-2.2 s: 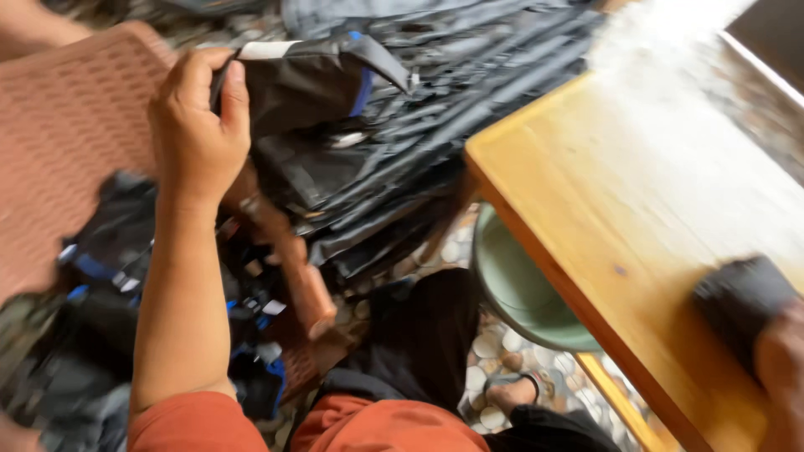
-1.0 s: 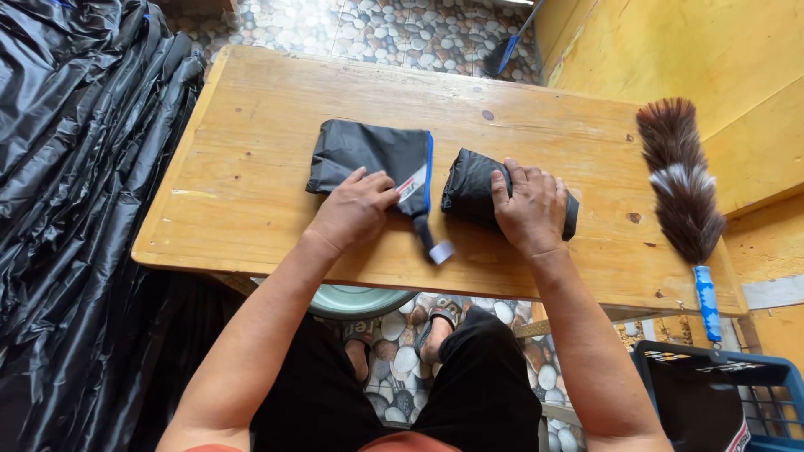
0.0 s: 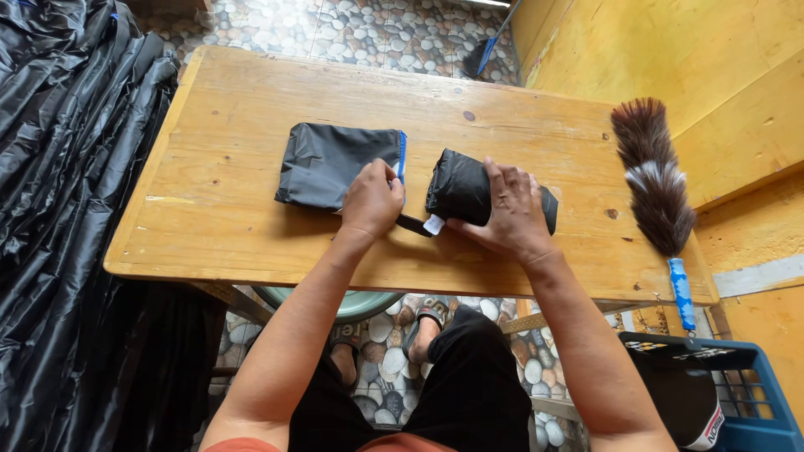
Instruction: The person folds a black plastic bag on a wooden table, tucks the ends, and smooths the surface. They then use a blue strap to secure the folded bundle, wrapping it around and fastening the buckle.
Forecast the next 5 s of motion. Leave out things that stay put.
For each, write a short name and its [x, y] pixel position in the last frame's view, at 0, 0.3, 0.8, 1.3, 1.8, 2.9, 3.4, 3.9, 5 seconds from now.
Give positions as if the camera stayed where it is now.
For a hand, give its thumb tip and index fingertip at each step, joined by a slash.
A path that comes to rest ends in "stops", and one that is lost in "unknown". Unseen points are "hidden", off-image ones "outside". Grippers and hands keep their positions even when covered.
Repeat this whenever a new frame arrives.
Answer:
black pouch with blue zipper: [342, 168] [344, 169] [372, 167] [389, 164] [393, 154] [387, 172] [385, 200] [398, 196] [422, 193]
folded black plastic bundle: [490, 195] [491, 195] [491, 193] [488, 199] [483, 199] [465, 187] [466, 185] [470, 181] hidden
left hand: [397, 182]/[391, 182] [397, 181]/[388, 178] [419, 181]/[412, 183] [440, 175]/[434, 173] [414, 209]/[449, 191] [428, 190]/[446, 160] [437, 214]/[428, 136] [450, 206]/[462, 129] [425, 243]/[449, 169]
right hand: [452, 228]/[487, 162] [464, 234]/[483, 166] [465, 224]/[484, 164] [456, 227]/[468, 169] [455, 228]/[466, 165] [474, 186]/[519, 165] [461, 193]/[497, 165] [454, 192]/[486, 156] [473, 174]/[462, 182]

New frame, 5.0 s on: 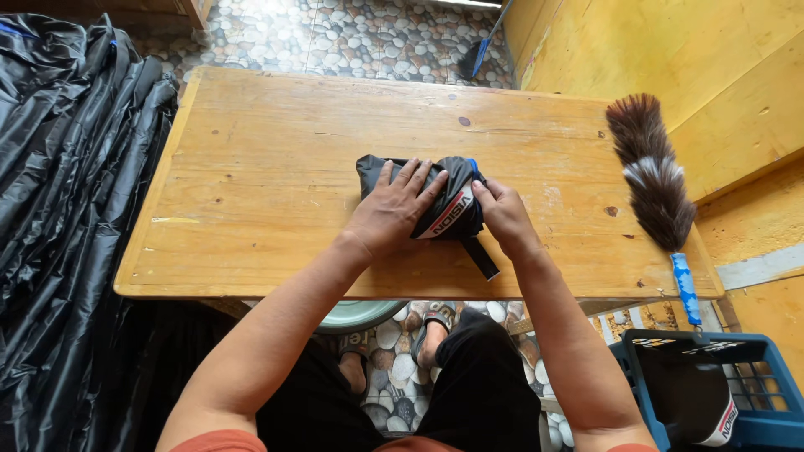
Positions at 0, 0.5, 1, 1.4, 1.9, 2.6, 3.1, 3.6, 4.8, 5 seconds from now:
black pouch with blue zipper: [420, 198] [419, 197] [417, 198] [418, 206] [413, 205] [411, 205] [416, 198] [419, 199] [402, 203] [400, 203]
left hand: [425, 248]/[445, 174] [385, 171]/[347, 171] [396, 206]/[376, 171] [393, 221]/[381, 188] [384, 212]/[376, 179] [399, 183]/[381, 178] [463, 212]/[456, 167] [462, 216]/[461, 169] [453, 212]/[442, 167] [450, 212]/[443, 167]
right hand: [470, 178]/[459, 186] [464, 193]/[472, 183] [461, 212]/[476, 188] [460, 221]/[470, 183] [452, 222]/[444, 225] [449, 208]/[456, 183] [445, 193]/[453, 181] [472, 204]/[461, 194] [463, 192]/[451, 198] [450, 208]/[443, 198]

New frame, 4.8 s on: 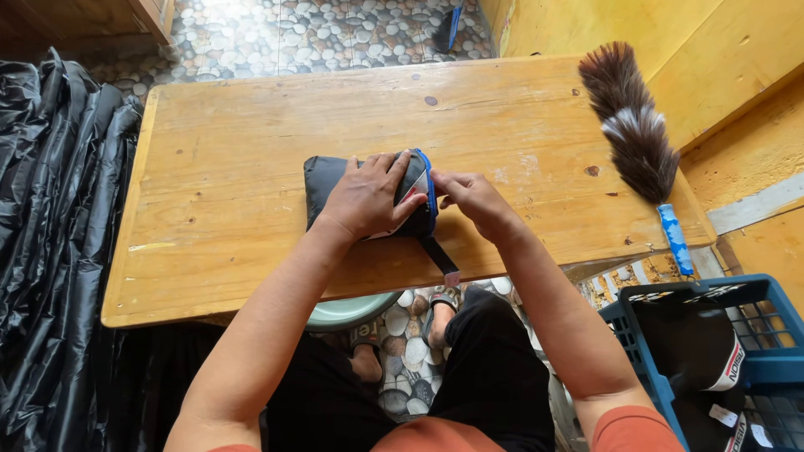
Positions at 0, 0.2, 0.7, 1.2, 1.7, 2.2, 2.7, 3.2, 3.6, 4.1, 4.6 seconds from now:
left hand: [423, 198]/[407, 153] [421, 198]/[408, 153] [426, 194]/[408, 152] [423, 184]/[407, 153] [423, 187]/[419, 146] [425, 195]/[420, 162] [425, 192]/[417, 166] [425, 189]/[416, 166] [424, 190]/[415, 167] [422, 192]/[412, 172] [422, 192]/[409, 161]
right hand: [430, 176]/[420, 184] [416, 195]/[410, 185] [428, 187]/[427, 186] [418, 209]/[412, 197] [425, 191]/[416, 190] [423, 193]/[423, 184] [419, 190]/[420, 169] [424, 157]/[411, 140] [411, 152]/[411, 151] [415, 153]/[413, 151] [432, 152]/[436, 163]

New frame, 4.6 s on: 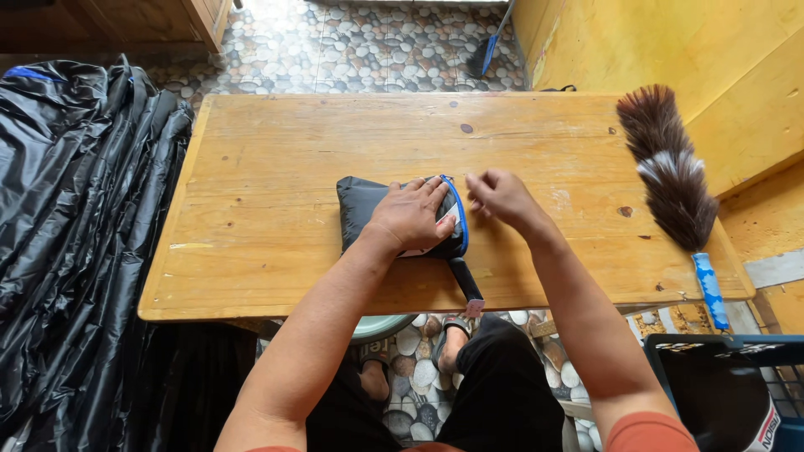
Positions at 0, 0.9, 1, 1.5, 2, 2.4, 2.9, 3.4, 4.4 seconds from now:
left hand: [457, 218]/[446, 185] [458, 210]/[448, 182] [457, 211]/[448, 180] [455, 209]/[448, 178] [455, 207]/[449, 178] [456, 204]/[447, 177] [453, 201]/[446, 175] [453, 200]/[444, 173] [457, 213]/[441, 183]
right hand: [468, 178]/[470, 189] [454, 205]/[455, 194] [459, 212]/[459, 199] [455, 232]/[461, 208] [459, 234]/[468, 218] [450, 237]/[459, 212] [449, 218]/[448, 212] [449, 195]/[444, 195] [447, 171]/[448, 169]

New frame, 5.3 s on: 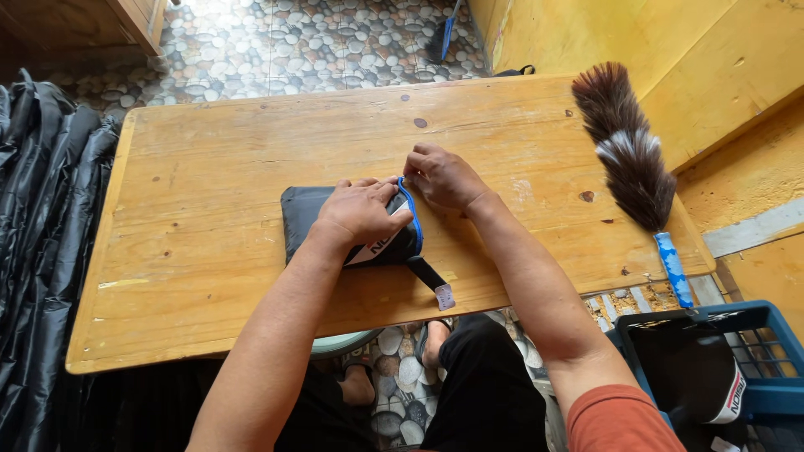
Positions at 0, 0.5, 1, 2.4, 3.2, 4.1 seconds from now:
left hand: [412, 210]/[397, 189] [411, 209]/[398, 186] [411, 215]/[381, 150] [398, 170]/[396, 173] [393, 170]/[393, 177] [394, 166]/[394, 176]
right hand: [408, 178]/[413, 176] [397, 186]/[399, 178] [394, 170]/[403, 165] [408, 165]/[403, 163] [399, 193]/[392, 180] [400, 175]/[396, 175]

